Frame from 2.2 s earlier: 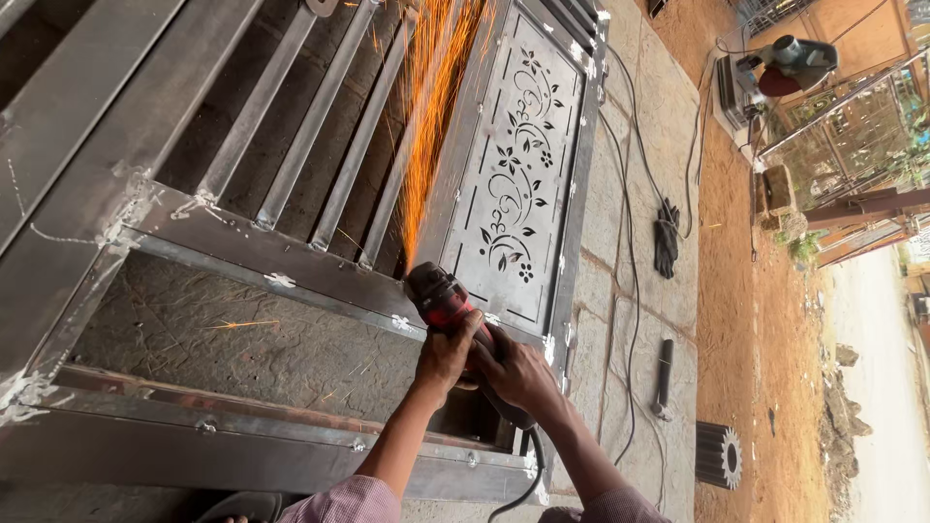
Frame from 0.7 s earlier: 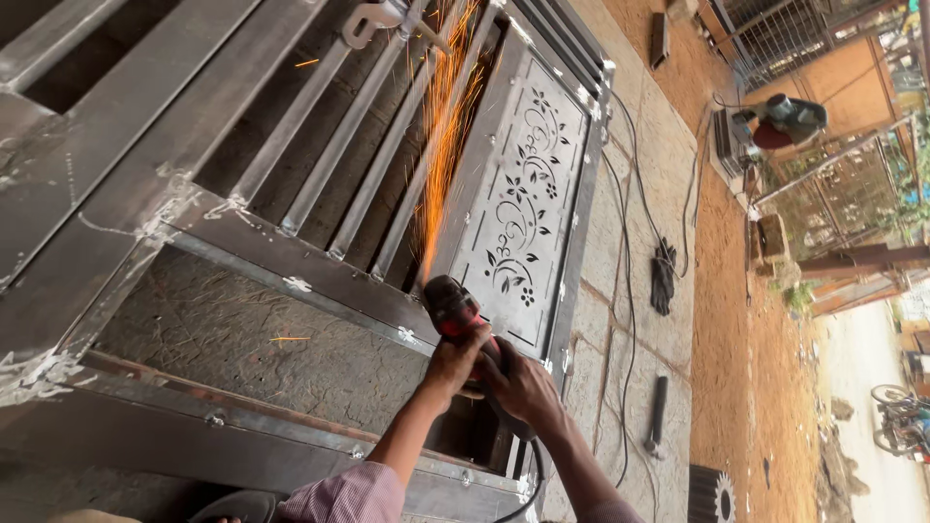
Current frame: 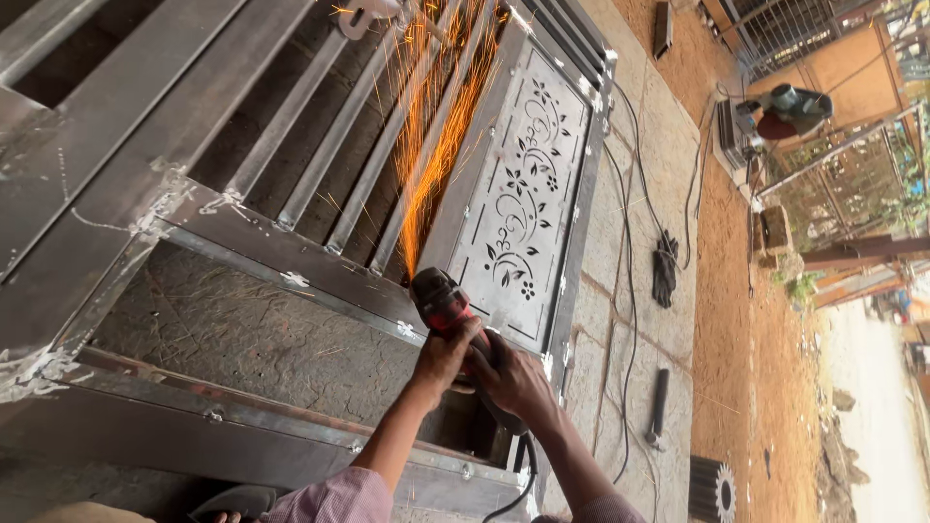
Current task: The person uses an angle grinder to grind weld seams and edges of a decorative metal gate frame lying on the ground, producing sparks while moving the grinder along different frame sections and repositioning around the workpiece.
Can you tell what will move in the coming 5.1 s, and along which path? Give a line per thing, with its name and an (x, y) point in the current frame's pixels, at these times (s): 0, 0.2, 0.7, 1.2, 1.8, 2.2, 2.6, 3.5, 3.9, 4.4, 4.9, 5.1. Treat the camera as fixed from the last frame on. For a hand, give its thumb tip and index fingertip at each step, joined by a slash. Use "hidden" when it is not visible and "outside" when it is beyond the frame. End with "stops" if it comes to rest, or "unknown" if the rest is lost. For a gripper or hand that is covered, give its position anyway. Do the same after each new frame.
red and black angle grinder: (453, 320) (471, 332) (474, 331) (476, 333) (473, 332) (477, 329) (459, 319) (460, 314) (458, 316) (459, 321) stops
left hand: (486, 313)/(479, 328) (503, 323)/(495, 336) (505, 323)/(497, 338) (509, 327)/(502, 335) (505, 327)/(497, 332) (508, 325)/(502, 335) (490, 316)/(480, 314) (485, 315)/(478, 310) (486, 316)/(476, 311) (488, 319)/(480, 321) stops
right hand: (470, 355)/(479, 336) (487, 364)/(496, 345) (489, 363)/(494, 344) (492, 365)/(496, 346) (489, 364)/(496, 345) (489, 362)/(500, 338) (478, 353)/(492, 319) (475, 351)/(492, 316) (473, 355)/(490, 318) stops

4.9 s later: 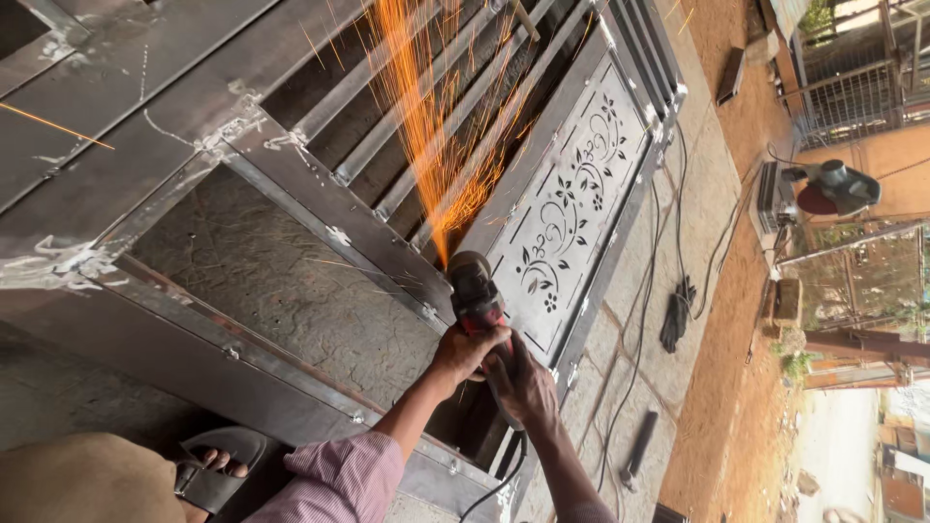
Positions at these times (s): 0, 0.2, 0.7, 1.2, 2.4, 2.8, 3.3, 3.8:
red and black angle grinder: (482, 315) (485, 319) (485, 322) (488, 325) (496, 333) (503, 342) (466, 305) (496, 378)
left hand: (519, 323)/(506, 315) (520, 325)/(507, 317) (521, 326)/(511, 324) (524, 330)/(514, 334) (533, 339)/(516, 349) (545, 347)/(524, 358) (506, 306)/(465, 324) (543, 388)/(522, 390)
right hand: (490, 357)/(511, 326) (491, 359)/(512, 327) (492, 359)/(515, 328) (495, 367)/(517, 336) (497, 375)/(517, 353) (507, 374)/(522, 362) (471, 343)/(485, 328) (494, 421)/(508, 405)

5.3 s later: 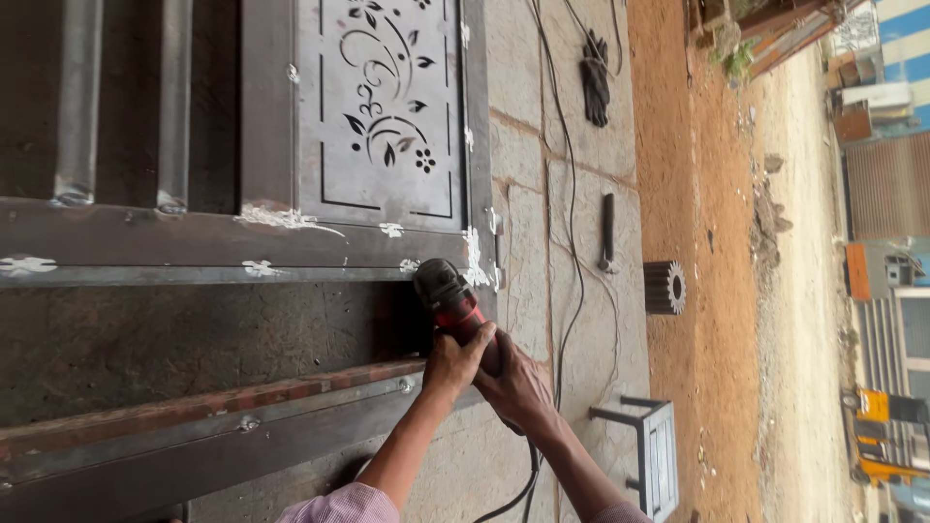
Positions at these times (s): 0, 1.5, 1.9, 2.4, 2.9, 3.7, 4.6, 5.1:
red and black angle grinder: (461, 315) (467, 294) (463, 295) (480, 310) (461, 437) (447, 429) (465, 423) (469, 428)
left hand: (499, 320)/(474, 325) (503, 296)/(480, 301) (503, 298)/(480, 299) (518, 312)/(497, 324) (498, 430)/(453, 427) (480, 425)/(470, 428) (496, 424)/(480, 420) (502, 429)/(484, 424)
right hand: (471, 367)/(493, 331) (463, 344)/(490, 312) (466, 344)/(492, 313) (481, 361)/(508, 334) (485, 487)/(498, 441) (468, 483)/(487, 427) (484, 469)/(503, 426) (490, 475)/(510, 429)

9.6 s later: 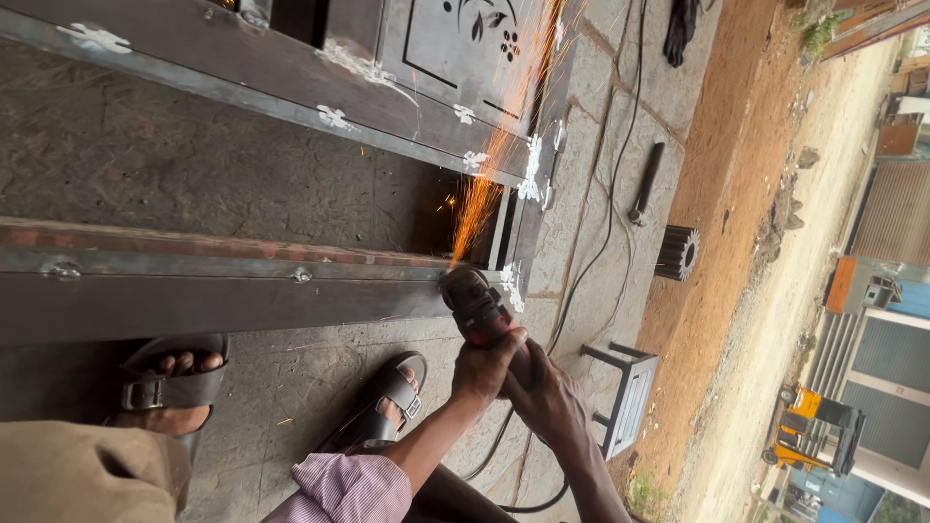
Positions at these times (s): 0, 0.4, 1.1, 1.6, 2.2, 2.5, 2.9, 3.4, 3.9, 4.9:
red and black angle grinder: (490, 327) (493, 325) (496, 319) (501, 323) (466, 291) (379, 275) (379, 277) (396, 289) (394, 309) (391, 314)
left hand: (523, 334)/(511, 332) (526, 335)/(513, 336) (528, 327)/(515, 331) (536, 327)/(516, 335) (496, 300)/(478, 296) (413, 275)/(405, 267) (412, 262)/(403, 246) (430, 288)/(428, 276) (425, 325)/(420, 302) (415, 335)/(415, 299)
right hand: (500, 372)/(528, 337) (502, 370)/(528, 342) (503, 367)/(529, 339) (505, 364)/(531, 345) (477, 338)/(498, 307) (416, 325)/(425, 272) (417, 319)/(423, 269) (423, 339)/(436, 281) (420, 368)/(445, 316) (414, 369)/(442, 328)

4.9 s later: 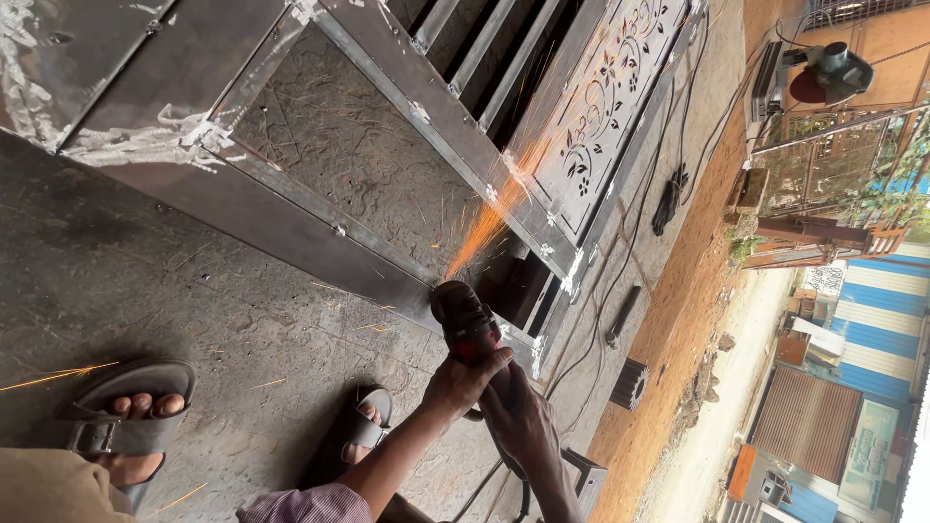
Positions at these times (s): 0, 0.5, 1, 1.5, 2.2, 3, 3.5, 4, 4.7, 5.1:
red and black angle grinder: (475, 338) (474, 338) (483, 334) (473, 331) (471, 332) (471, 337) (467, 332) (467, 325) (423, 275) (418, 273)
left hand: (513, 351)/(493, 333) (511, 350)/(494, 334) (519, 342)/(502, 330) (512, 344)/(495, 326) (511, 343)/(491, 327) (514, 344)/(495, 335) (509, 341)/(490, 332) (507, 336)/(488, 332) (460, 283)/(444, 283) (454, 272)/(427, 274)
right hand: (481, 387)/(502, 363) (481, 385)/(501, 360) (484, 380)/(505, 354) (481, 379)/(501, 355) (477, 379)/(498, 354) (475, 382)/(498, 359) (473, 380)/(498, 352) (470, 374)/(494, 348) (445, 331)/(461, 291) (443, 320)/(459, 280)

